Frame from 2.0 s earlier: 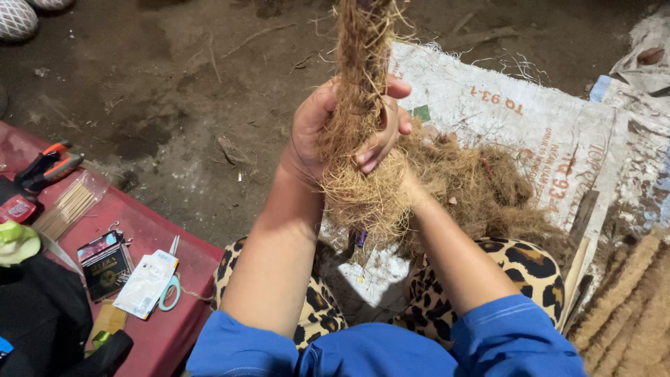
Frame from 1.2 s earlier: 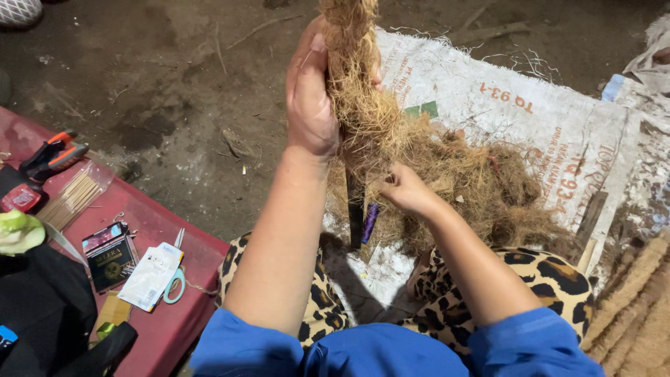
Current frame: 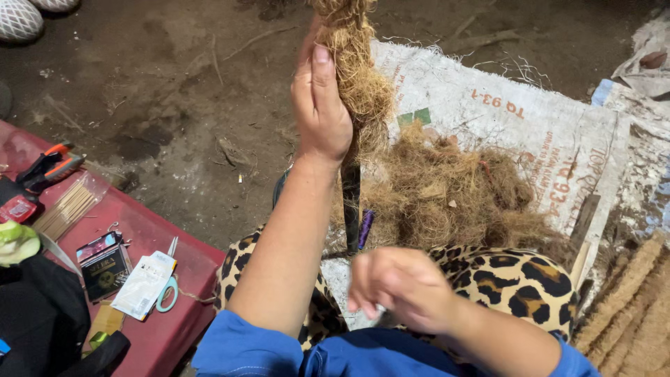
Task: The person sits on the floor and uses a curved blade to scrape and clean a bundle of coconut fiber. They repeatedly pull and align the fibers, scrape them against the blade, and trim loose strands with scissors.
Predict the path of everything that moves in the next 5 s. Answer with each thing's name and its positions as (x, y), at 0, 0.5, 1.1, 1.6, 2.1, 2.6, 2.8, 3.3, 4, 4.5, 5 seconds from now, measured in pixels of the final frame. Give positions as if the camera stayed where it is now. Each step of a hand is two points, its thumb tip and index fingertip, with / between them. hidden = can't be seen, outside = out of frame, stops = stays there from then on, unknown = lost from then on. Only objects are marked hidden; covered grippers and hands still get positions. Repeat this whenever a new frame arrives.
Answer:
dark stick wrapped in coconut fiber: (362, 92) (382, 105) (349, 103) (348, 102) (346, 101) (319, 151) (300, 156) (323, 153) (348, 146) (332, 136) (311, 124)
left hand: (321, 56)/(333, 18) (348, 67)/(358, 29) (304, 53)/(325, 23) (306, 49)/(324, 24) (306, 48)/(324, 19) (294, 76)/(347, 77) (275, 104)/(324, 104) (298, 89)/(356, 102) (326, 80)/(399, 82) (308, 63)/(367, 61) (275, 57)/(332, 43)
right hand: (388, 273)/(392, 302) (346, 276)/(345, 306) (343, 235)/(334, 254) (360, 240)/(374, 201) (400, 185)/(412, 195) (402, 174)/(397, 182) (420, 169)/(412, 170) (402, 161)/(403, 144) (372, 197)/(385, 194) (376, 234)/(385, 226) (379, 217)/(389, 214)

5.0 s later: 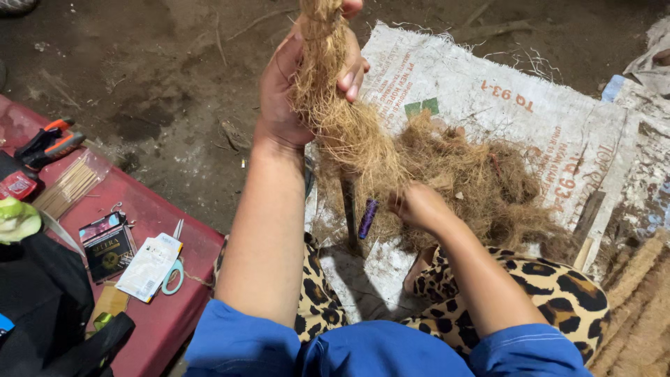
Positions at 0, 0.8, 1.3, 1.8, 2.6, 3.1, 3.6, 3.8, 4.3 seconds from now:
dark stick wrapped in coconut fiber: (333, 107) (371, 95) (371, 74) (383, 72) (373, 70) (375, 72) (401, 81) (403, 81) (372, 71)
left hand: (301, 32)/(359, 20) (336, 34)/(366, 11) (336, 19)/outside (352, 20)/(370, 0) (337, 13)/outside (341, 15)/outside (373, 20)/(389, 3) (376, 20)/(393, 4) (339, 9)/outside
right hand: (387, 207)/(398, 204) (378, 217)/(375, 196) (393, 199)/(380, 199) (345, 251)/(358, 252) (341, 272)/(333, 262) (377, 191)/(380, 192) (388, 163)/(399, 153) (390, 162)/(401, 155) (386, 181)/(388, 177)

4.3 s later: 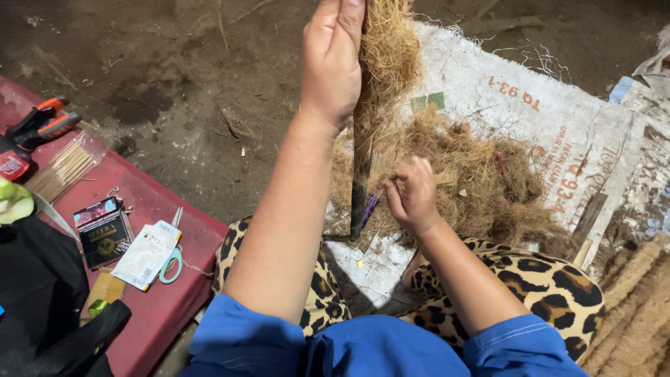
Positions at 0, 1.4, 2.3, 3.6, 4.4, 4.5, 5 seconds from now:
dark stick wrapped in coconut fiber: (383, 63) (327, 61) (358, 59) (468, 70) (449, 82) stops
left hand: outside outside (300, 11)/outside (340, 12)/(413, 26) (423, 66)/(382, 89) (419, 64)/(382, 84) (434, 58)/(416, 74)
right hand: (388, 177)/(391, 173) (361, 208)/(367, 182) (408, 153)/(408, 145) (484, 57)/(478, 27) (467, 80)/(450, 50) (469, 79)/(446, 52) (477, 69)/(442, 42)

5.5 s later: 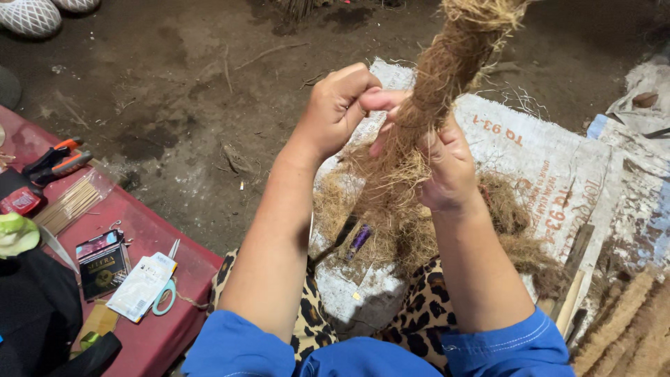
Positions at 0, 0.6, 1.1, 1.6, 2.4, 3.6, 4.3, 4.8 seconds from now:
dark stick wrapped in coconut fiber: (415, 128) (427, 133) (453, 119) (427, 131) (404, 105) (416, 119) (416, 118) (416, 106)
left hand: (378, 91)/(376, 94) (358, 115)/(373, 109) (315, 174)/(307, 168) (329, 89)/(329, 94) (397, 100)/(397, 57) (428, 134)/(433, 92) (435, 134)/(415, 80) (421, 124)/(413, 84)
right hand: (427, 135)/(397, 118) (454, 117)/(438, 101) (493, 96)/(486, 77) (453, 113)/(446, 92) (399, 119)/(390, 85) (548, 79)/(522, 110) (578, 119)/(552, 146) (353, 154)/(366, 154)

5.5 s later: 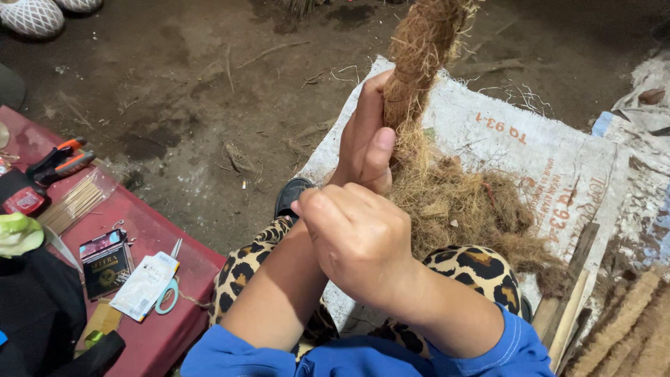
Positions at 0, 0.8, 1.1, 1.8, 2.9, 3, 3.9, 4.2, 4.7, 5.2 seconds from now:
dark stick wrapped in coconut fiber: (404, 115) (392, 118) (354, 110) (377, 123) (438, 117) (438, 117) (427, 130) (423, 130) (421, 131) (417, 127)
left hand: (389, 133)/(397, 84) (359, 96)/(393, 72) (320, 82)/(353, 62) (344, 85)/(385, 66) (418, 110)/(445, 72) (416, 111)/(443, 73) (393, 115)/(384, 112) (369, 108)/(349, 115) (392, 100)/(379, 106) (400, 104)/(399, 115)
right hand: (304, 206)/(306, 207) (405, 213)/(417, 221) (428, 180)/(432, 152) (434, 150)/(439, 134) (426, 138)/(439, 84) (425, 136)/(439, 86) (438, 118)/(450, 88) (432, 123)/(448, 88) (420, 131)/(430, 92) (418, 142)/(416, 113)

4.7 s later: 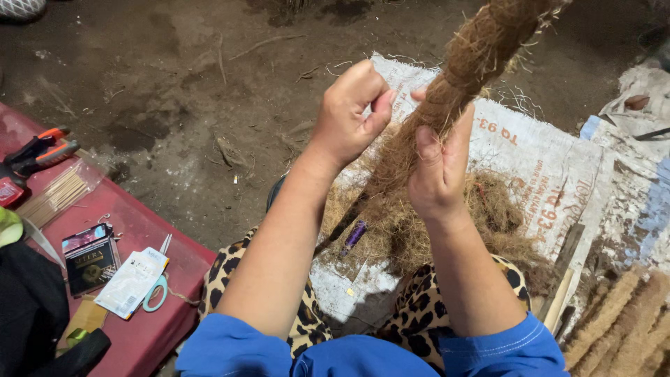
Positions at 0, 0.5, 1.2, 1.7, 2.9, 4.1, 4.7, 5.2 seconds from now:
dark stick wrapped in coconut fiber: (421, 126) (417, 122) (462, 126) (528, 120) (558, 134) (554, 132) (582, 140) (598, 154)
left hand: (392, 94)/(378, 100) (400, 98)/(397, 110) (361, 207)/(360, 176) (353, 214)/(353, 200) (413, 190)/(404, 193) (401, 173)/(398, 173) (388, 171)/(386, 174) (322, 143)/(331, 152)
right hand: (421, 126)/(431, 86) (419, 137)/(416, 108) (501, 97)/(534, 58) (615, 95)/(660, 65) outside/(669, 88) outside/(658, 76) outside outside

